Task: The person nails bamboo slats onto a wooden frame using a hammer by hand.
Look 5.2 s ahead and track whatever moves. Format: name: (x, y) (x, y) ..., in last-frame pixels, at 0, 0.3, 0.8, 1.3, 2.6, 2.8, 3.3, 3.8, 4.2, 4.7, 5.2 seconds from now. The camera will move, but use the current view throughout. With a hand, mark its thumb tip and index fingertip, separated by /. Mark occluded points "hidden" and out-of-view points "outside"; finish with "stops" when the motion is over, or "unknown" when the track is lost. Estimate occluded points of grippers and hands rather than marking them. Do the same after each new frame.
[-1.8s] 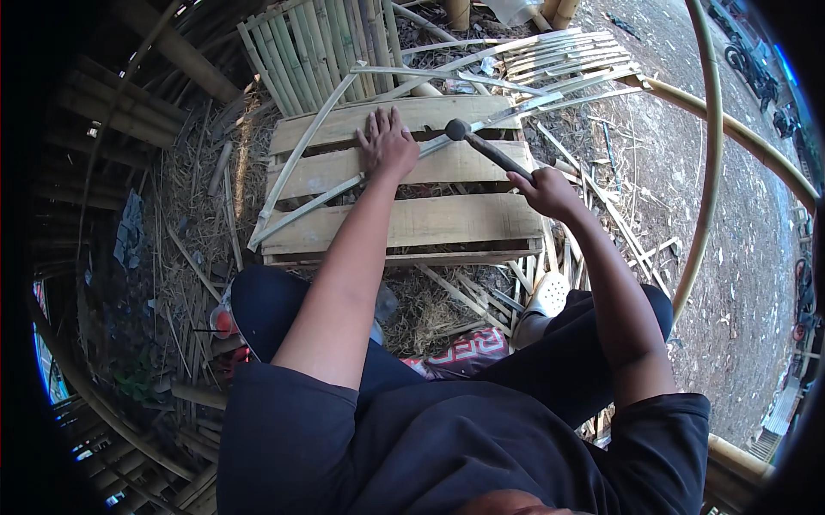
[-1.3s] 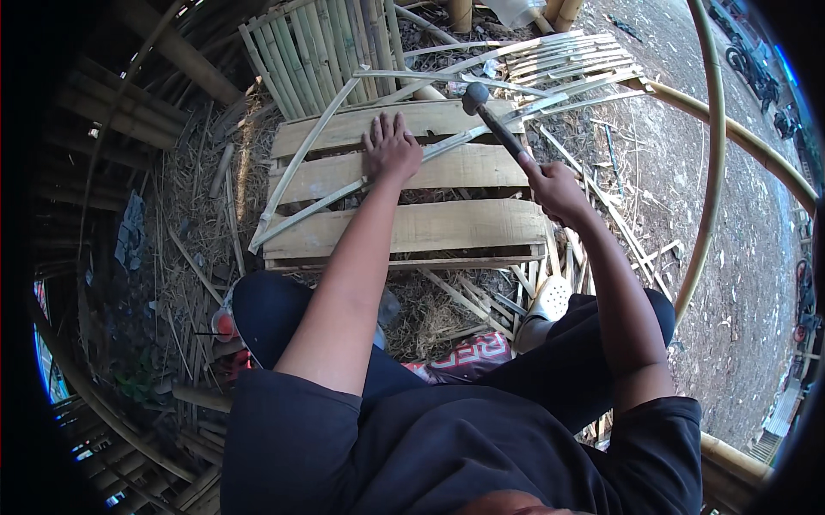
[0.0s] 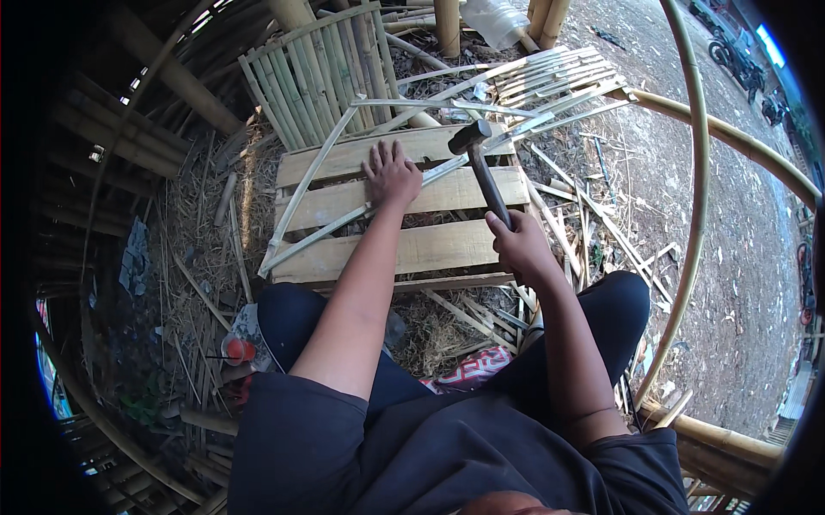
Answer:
hammer with dark handle: (485, 178) (486, 178) (498, 147) (500, 149) (513, 139) (461, 181) (482, 178) (483, 175) (474, 178) (455, 184) (539, 193)
right hand: (488, 215)/(492, 233) (483, 204)/(483, 233) (490, 191)/(497, 218) (488, 190)/(495, 217) (500, 180)/(500, 212) (463, 206)/(471, 239) (484, 197)/(487, 229) (487, 195)/(487, 231) (474, 202)/(483, 229) (459, 208)/(473, 239) (538, 207)/(539, 242)

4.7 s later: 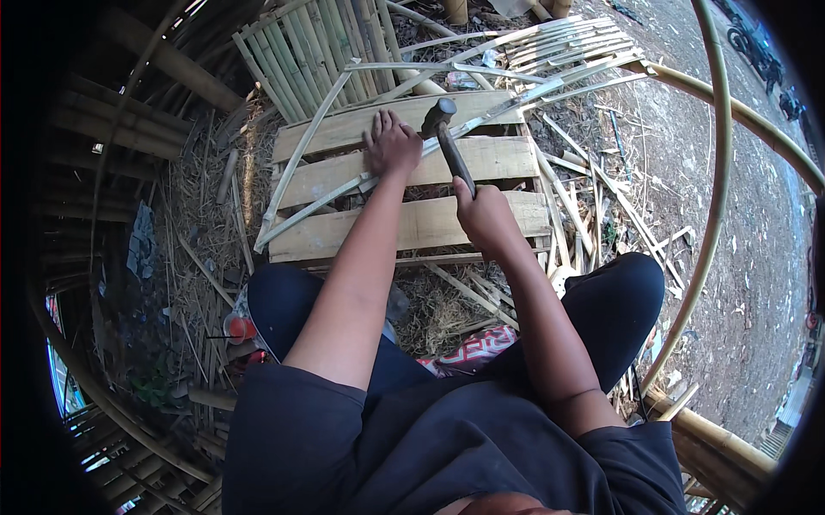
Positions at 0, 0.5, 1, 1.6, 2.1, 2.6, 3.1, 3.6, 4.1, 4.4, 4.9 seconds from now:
hammer with dark handle: (452, 154) (544, 164) (545, 177) (553, 181) (553, 181) (528, 180) (539, 183) (567, 206) (546, 209) (537, 201) (498, 188)
triangular bamboo slat frame: (429, 145) (420, 138) (439, 131) (435, 126) (442, 130) (428, 136) (431, 138) (441, 163) (441, 166) stops
left hand: (398, 124)/(383, 108) (417, 129)/(418, 115) (444, 137)/(452, 122) (438, 136)/(447, 127) (439, 129)/(445, 113) (427, 148)/(422, 135) (427, 154)/(418, 142) (436, 178)/(427, 169) (436, 179)/(433, 167) (433, 174)/(434, 167) (424, 157)/(412, 131)
right hand: (457, 180)/(473, 213) (543, 180)/(545, 219) (536, 191)/(538, 236) (540, 194)/(534, 240) (536, 193)/(531, 242) (510, 190)/(512, 231) (522, 193)/(523, 237) (550, 207)/(546, 251) (529, 215)/(540, 252) (526, 212)/(528, 251) (500, 215)/(505, 245)

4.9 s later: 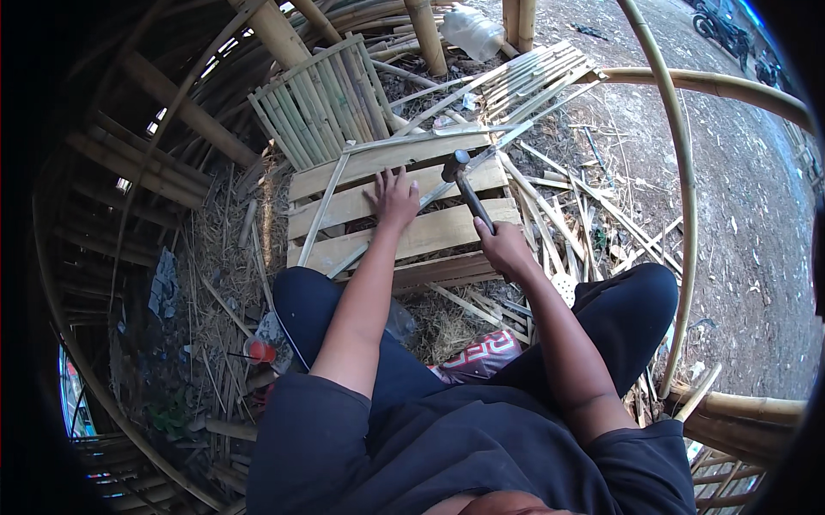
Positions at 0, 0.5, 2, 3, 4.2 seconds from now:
hammer with dark handle: (470, 197) (490, 191) (477, 214) (469, 222) (524, 166)
left hand: (413, 187)/(401, 167) (430, 206)/(431, 193) (406, 187)/(391, 174) (404, 187)/(391, 175) (440, 204)/(434, 196)
right hand: (475, 218)/(486, 246) (490, 209)/(496, 239) (482, 243)/(494, 260) (478, 254)/(492, 266) (522, 196)/(522, 229)

